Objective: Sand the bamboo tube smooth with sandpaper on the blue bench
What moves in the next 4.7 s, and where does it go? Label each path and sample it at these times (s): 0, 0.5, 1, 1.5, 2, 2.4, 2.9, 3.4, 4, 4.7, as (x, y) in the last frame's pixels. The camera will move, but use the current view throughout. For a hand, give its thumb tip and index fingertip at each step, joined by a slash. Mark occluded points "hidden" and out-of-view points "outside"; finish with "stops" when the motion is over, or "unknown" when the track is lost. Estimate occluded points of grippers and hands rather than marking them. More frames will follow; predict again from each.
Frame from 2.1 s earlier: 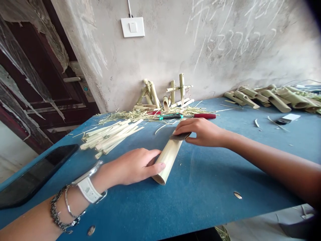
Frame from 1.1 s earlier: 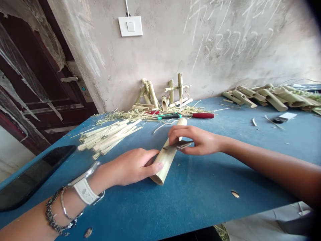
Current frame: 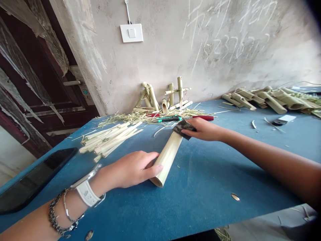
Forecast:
folded dark sandpaper: (185, 129) (178, 144) (178, 136) (175, 148) (176, 149) (178, 147) (172, 152) (180, 127) (179, 131) (180, 130)
left hand: (165, 165)/(156, 169) (164, 166)/(157, 169) (163, 165)/(156, 170) (168, 172)/(156, 170) (169, 187)/(152, 168) (159, 175)/(156, 162) (150, 165)/(151, 166) (155, 166)/(155, 166) (153, 165)/(156, 165) (149, 162)/(147, 168)
right hand: (182, 131)/(187, 135) (176, 146)/(172, 146) (179, 137)/(166, 135) (182, 148)/(161, 145) (184, 149)/(161, 146) (181, 146)/(164, 144) (175, 153)/(161, 140) (173, 143)/(164, 132) (175, 142)/(166, 131) (176, 134)/(170, 125)

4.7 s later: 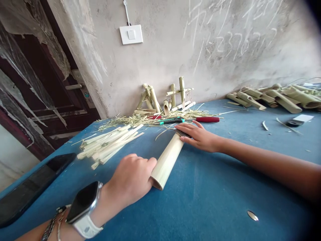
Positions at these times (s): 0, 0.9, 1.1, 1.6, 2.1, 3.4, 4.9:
pale bamboo tube: (169, 157) (173, 162) (173, 163) (172, 161) (169, 156) (166, 147) (172, 158)
folded dark sandpaper: (184, 134) (187, 135) (177, 161) (176, 161) (175, 157) (189, 133) (177, 170)
left hand: (150, 170)/(148, 177) (149, 176)/(144, 187) (152, 178)/(145, 187) (150, 166)/(150, 175) (154, 173)/(153, 189) (157, 153)/(161, 177) (156, 175)/(153, 186)
right hand: (180, 139)/(173, 128) (179, 144)/(171, 135) (177, 175)/(162, 151) (178, 178)/(160, 152) (178, 160)/(160, 147) (184, 140)/(175, 127) (176, 183)/(156, 154)

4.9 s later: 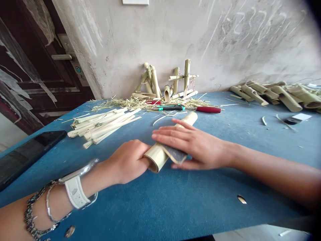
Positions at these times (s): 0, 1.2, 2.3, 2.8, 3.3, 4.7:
pale bamboo tube: (170, 143) (168, 146) (163, 139) stops
folded dark sandpaper: (175, 154) (179, 133) (178, 133) (179, 131) (174, 138) (177, 137)
left hand: (152, 158)/(148, 168) (145, 156)/(143, 158) (141, 148)/(142, 148) (143, 151)/(138, 153) (144, 152)/(138, 155) (137, 146)/(141, 152)
right hand: (171, 167)/(153, 138) (174, 143)/(164, 127) (174, 142)/(163, 125) (186, 133)/(164, 124) (177, 134)/(160, 129) (181, 139)/(163, 130)

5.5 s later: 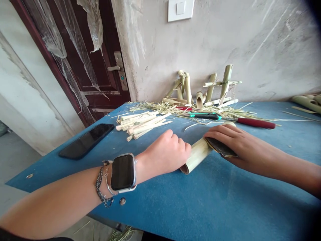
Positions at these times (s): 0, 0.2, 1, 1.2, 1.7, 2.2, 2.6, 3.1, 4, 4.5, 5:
folded dark sandpaper: (221, 147) (220, 147) (220, 148) (220, 147) (219, 147) (219, 147) (219, 147) (218, 143) (213, 145) (212, 152) (207, 163)
right hand: (218, 149)/(201, 138) (217, 150)/(201, 138) (218, 151)/(200, 140) (218, 151)/(201, 139) (220, 149)/(202, 140) (219, 149)/(201, 139) (219, 150)/(200, 139) (224, 143)/(202, 134) (211, 156)/(198, 133) (216, 156)/(196, 138) (215, 157)/(195, 140)

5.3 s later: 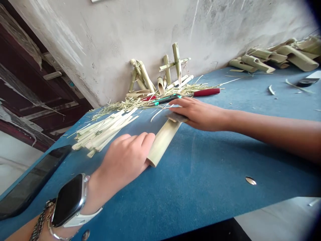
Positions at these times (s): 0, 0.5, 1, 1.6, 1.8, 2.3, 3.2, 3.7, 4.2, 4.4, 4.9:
folded dark sandpaper: (177, 117) (172, 131) (168, 140) (175, 127) (180, 111) (184, 106) (172, 140) (171, 148) (173, 145) (182, 116) (178, 123)
left hand: (145, 149)/(150, 143) (143, 148)/(144, 150) (144, 149)/(143, 152) (142, 148)/(139, 157) (140, 149)/(138, 156) (142, 150)/(139, 155) (144, 150)/(142, 151) (144, 151)/(141, 152) (146, 147)/(143, 149) (146, 148)/(141, 157) (149, 146)/(150, 143)
right hand: (179, 119)/(167, 114) (180, 127)/(161, 121) (180, 138)/(156, 125) (186, 122)/(161, 119) (189, 113)/(173, 106) (190, 111)/(176, 103) (176, 141)/(150, 135) (170, 157)/(148, 140) (170, 149)/(150, 137) (178, 128)/(165, 112) (178, 127)/(159, 120)

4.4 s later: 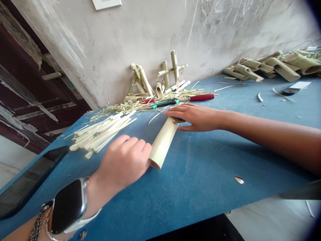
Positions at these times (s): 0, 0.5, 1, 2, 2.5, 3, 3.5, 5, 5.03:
pale bamboo tube: (166, 137) (165, 134) (162, 131) (161, 130) (163, 130) (163, 131) (165, 130) (167, 132) (168, 132)
folded dark sandpaper: (179, 120) (175, 126) (182, 108) (193, 121) (186, 118) (187, 111) (163, 136) (170, 135) (171, 134)
left hand: (144, 149)/(140, 158) (147, 147)/(148, 145) (144, 146)/(141, 155) (134, 143)/(140, 131) (136, 144)/(143, 135) (140, 145)/(138, 146) (137, 145)/(137, 147) (140, 146)/(138, 152) (140, 146)/(138, 152)
right hand: (175, 131)/(163, 115) (175, 130)/(157, 123) (189, 115)/(169, 107) (186, 125)/(179, 103) (190, 117)/(182, 106) (199, 109)/(190, 106) (169, 133)/(158, 134) (177, 133)/(155, 134) (179, 129)/(157, 131)

